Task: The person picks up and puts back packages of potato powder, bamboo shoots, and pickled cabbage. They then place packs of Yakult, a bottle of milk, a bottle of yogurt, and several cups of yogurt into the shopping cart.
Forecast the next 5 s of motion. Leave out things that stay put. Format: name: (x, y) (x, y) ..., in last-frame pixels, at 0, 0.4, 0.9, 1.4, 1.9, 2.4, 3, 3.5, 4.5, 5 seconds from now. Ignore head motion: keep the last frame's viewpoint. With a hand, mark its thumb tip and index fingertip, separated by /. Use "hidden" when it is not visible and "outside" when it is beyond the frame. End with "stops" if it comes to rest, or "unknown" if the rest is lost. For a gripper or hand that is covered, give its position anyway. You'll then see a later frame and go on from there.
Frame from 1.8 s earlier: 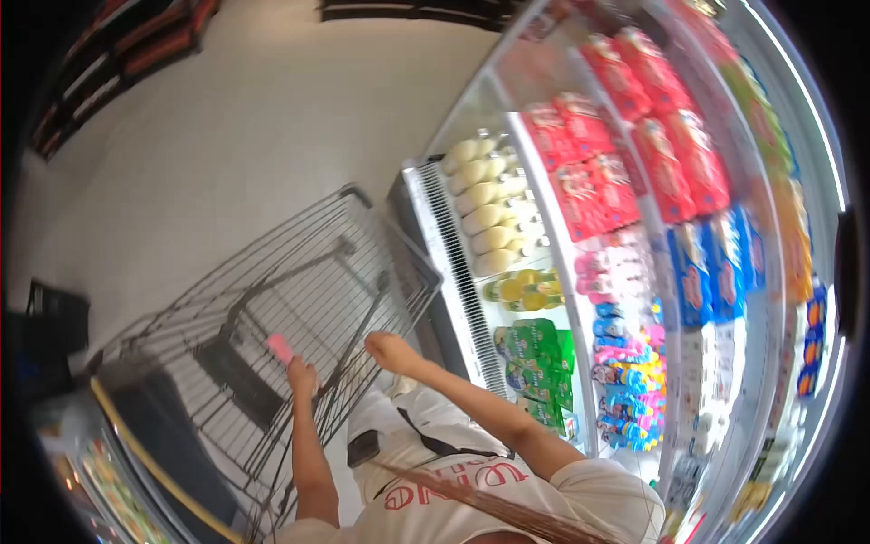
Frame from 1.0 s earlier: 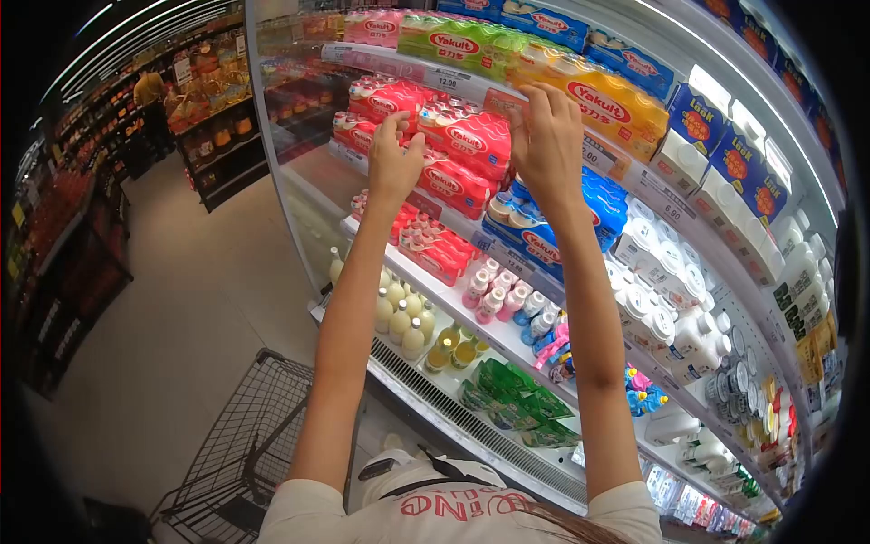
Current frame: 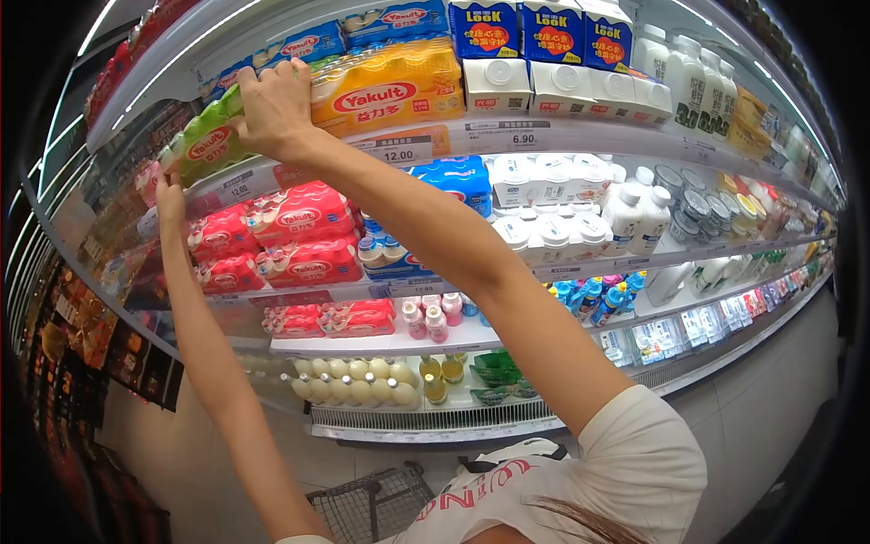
wire shopping cart: (370, 506) (370, 506) (370, 506) (370, 506) (370, 506) outside outside outside outside outside
green Yakult pack: (211, 140) (196, 179) (392, 340) (386, 461) outside outside outside stops
yellow Yakult pack: (385, 95) (385, 95) (385, 95) (385, 95) (385, 95) (385, 95) (385, 95) (385, 95) (369, 94) (365, 94)
left hand: (173, 170)/(177, 162) (135, 235)/(136, 220) (327, 384)/(327, 363) (400, 502)/(380, 492) outside outside outside (404, 517)/(397, 520) (299, 118)/(285, 110) (293, 108)/(271, 92)
right hand: (230, 122)/(248, 83) (248, 168)/(272, 95) (458, 275)/(437, 269) (357, 386)/(356, 387) outside outside outside (425, 511)/(417, 502) (428, 97)/(458, 62) (434, 86)/(456, 54)

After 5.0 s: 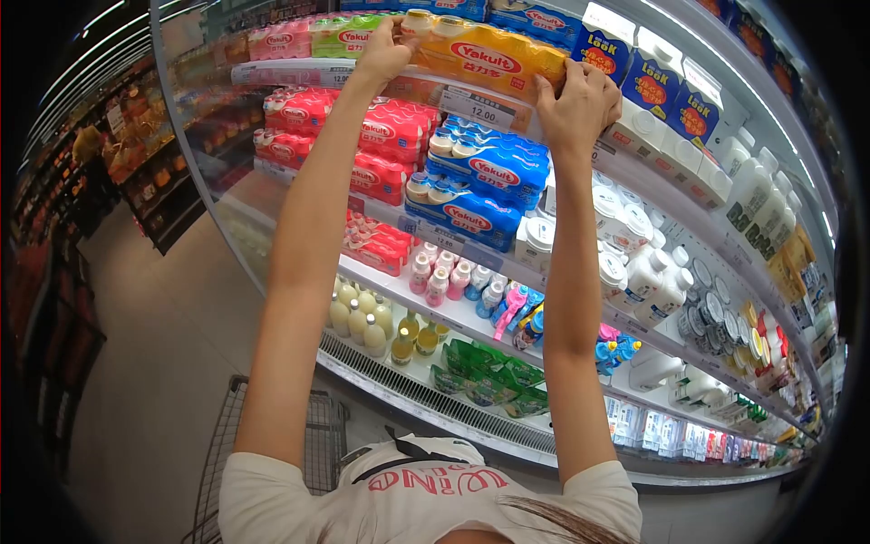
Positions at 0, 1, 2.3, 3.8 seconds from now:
wire shopping cart: (292, 456) (292, 456) (287, 519) (287, 475)
yellow Yakult pack: (483, 57) (381, 244) (311, 486) (318, 492)
left hand: (421, 38)/(410, 18) (278, 272)/(285, 245) (297, 494)/(291, 500) (353, 499)/(350, 502)
right hand: (539, 76)/(567, 62) (479, 227)/(459, 204) (318, 500)/(313, 493) (361, 500)/(346, 489)

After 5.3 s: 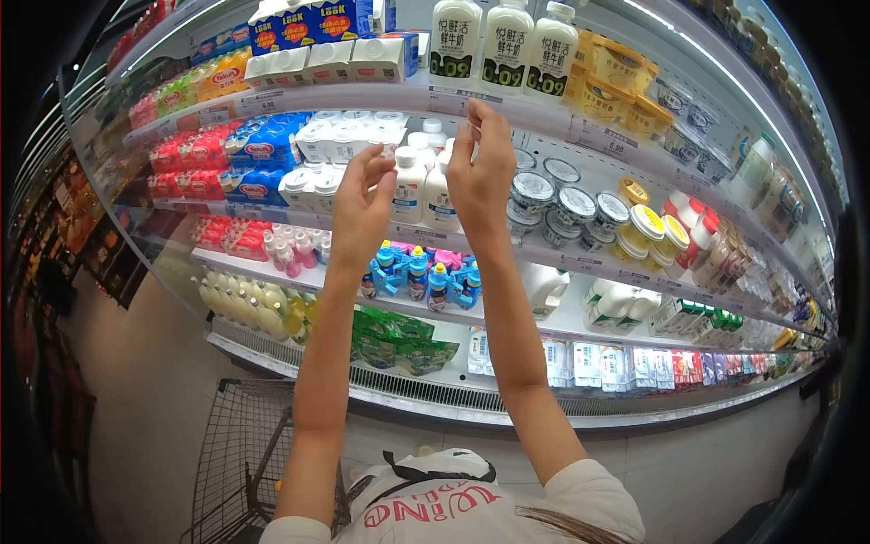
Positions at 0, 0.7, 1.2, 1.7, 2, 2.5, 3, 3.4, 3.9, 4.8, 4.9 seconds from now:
wire shopping cart: (252, 462) (252, 462) (252, 462) (252, 462) (252, 462) (253, 512) (257, 501) (257, 497) (271, 444) (296, 454) (304, 467)
white milk bottle: (455, 38) (458, 30) (430, 77) (312, 283) (266, 356) (262, 472) (311, 476) (312, 473) (315, 471) (402, 482) (402, 482)
left hand: (391, 175)/(383, 149) (452, 39)/(444, 23) (451, 125)/(402, 73) (285, 295)/(292, 278) (224, 353)/(234, 339) (264, 470)/(253, 471) (319, 477)/(306, 477) (320, 473)/(300, 468) (330, 471)/(329, 474) (348, 474)/(351, 480) (355, 477)/(358, 483)
right hand: (462, 128)/(469, 105) (453, 94)/(473, 55) (458, 156)/(473, 102) (341, 336)/(346, 276) (300, 377)/(290, 343) (303, 462)/(293, 453) (318, 470)/(320, 469) (318, 472)/(321, 469) (338, 460)/(330, 456) (372, 479)/(350, 476) (377, 485)/(353, 481)

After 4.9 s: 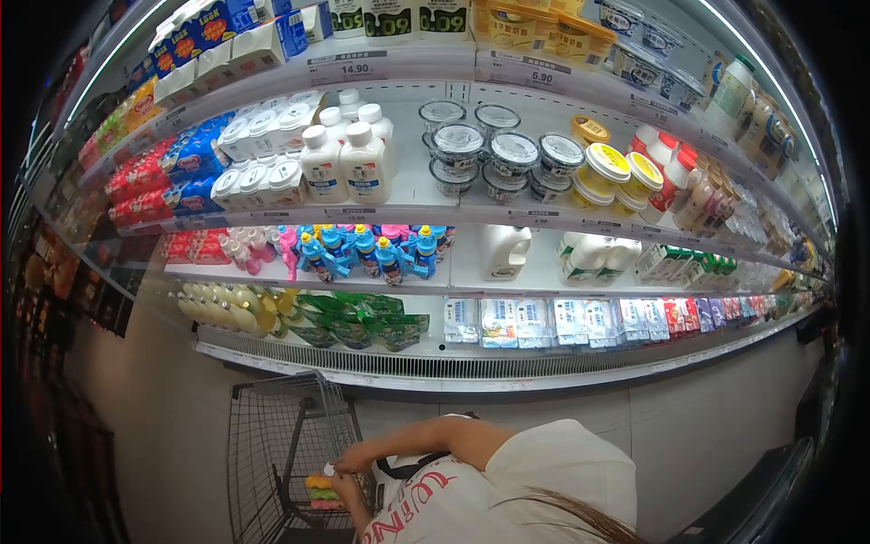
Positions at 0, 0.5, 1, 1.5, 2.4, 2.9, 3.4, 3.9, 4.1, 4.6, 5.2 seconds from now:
wire shopping cart: (288, 462) (340, 507) (414, 533) (487, 534) (586, 492) (612, 478) (773, 377) stops
beige yogurt drink bottle with blue label: hidden hidden hidden hidden (775, 148) (775, 148) (777, 150) (801, 175) (798, 211) (733, 292) (625, 459)
left hand: (341, 466)/(346, 470) (400, 478)/(402, 479) (476, 482)/(473, 483) (527, 475)/(524, 477) (618, 448)/(613, 453) (637, 442)/(631, 445) (777, 175)/(776, 159) (804, 195)/(807, 184) (804, 237)/(803, 219) (759, 310)/(746, 295) (666, 451)/(647, 463)
right hand: (362, 471)/(339, 470) (409, 480)/(397, 475) (477, 481)/(465, 476) (537, 471)/(519, 469) (616, 450)/(607, 447) (768, 282)/(768, 267) (783, 176)/(778, 164) (798, 188)/(796, 175) (802, 240)/(797, 218) (758, 296)/(749, 285) (662, 444)/(649, 443)

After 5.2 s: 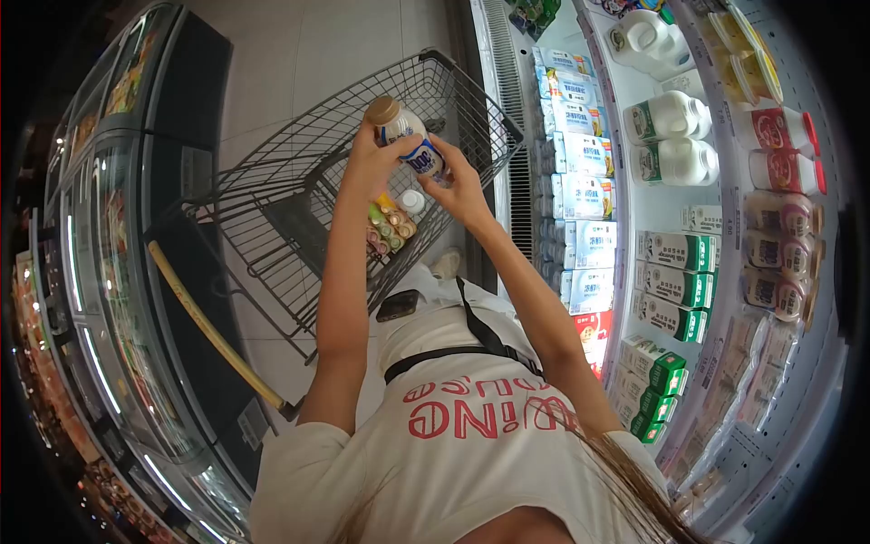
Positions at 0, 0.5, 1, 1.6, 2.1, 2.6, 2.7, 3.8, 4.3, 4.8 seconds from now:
wire shopping cart: (340, 218) (347, 185) (349, 182) (348, 194) (359, 213) (370, 238) (381, 236) (364, 381) (377, 414) (392, 474)
beige yogurt drink bottle with blue label: (406, 139) (380, 180) (393, 196) (390, 345) stops
left hand: (417, 133)/(402, 109) (393, 168)/(381, 160) (399, 191)/(388, 179) (411, 217)/(406, 209) (409, 269)/(407, 262) (396, 298)/(391, 293) (395, 304)/(390, 300) (399, 416)/(395, 412) (401, 444)/(397, 439) (480, 488)/(489, 482)
right hand: (421, 181)/(433, 138) (426, 230)/(424, 216) (425, 232)/(426, 228) (417, 249)/(422, 241) (412, 276)/(412, 262) (393, 298)/(391, 286) (392, 306)/(390, 293) (405, 416)/(403, 407) (404, 442)/(407, 437) outside

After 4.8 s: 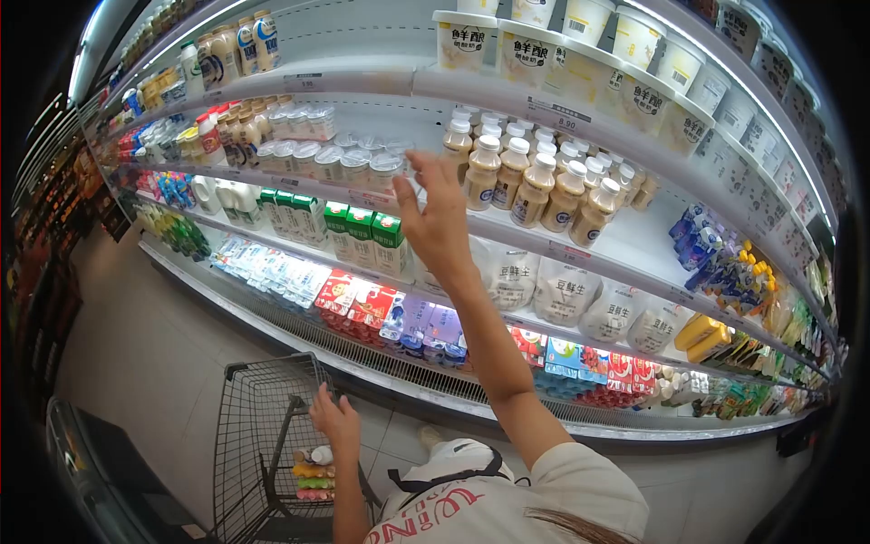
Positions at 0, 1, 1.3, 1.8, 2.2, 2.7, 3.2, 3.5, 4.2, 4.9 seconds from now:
wire shopping cart: (272, 462) (272, 462) (272, 462) (272, 462) (272, 462) (262, 469) (254, 456) (249, 454) (355, 374) (355, 374)
white yogurt cup with yellow print: (465, 44) (427, 22) (333, 222) (273, 326) (254, 409) (267, 433) (294, 424) (281, 425) (272, 409) hidden
left hand: (343, 402)/(324, 386) (391, 11)/(394, 2) (300, 218)/(290, 204) (278, 333)/(240, 312) (275, 413)/(237, 410) (282, 427)/(259, 442) (315, 428)/(287, 425) (302, 425)/(276, 430) (323, 390)/(316, 386) (596, 292)/(598, 280)
right hand: (401, 182)/(411, 156) (428, 38)/outside (335, 253)/(349, 191) (293, 353)/(276, 302) (280, 415)/(253, 393) (317, 426)/(316, 422) (312, 427)/(309, 423) (312, 426)/(308, 423) (331, 398)/(330, 390) (703, 215)/(706, 210)

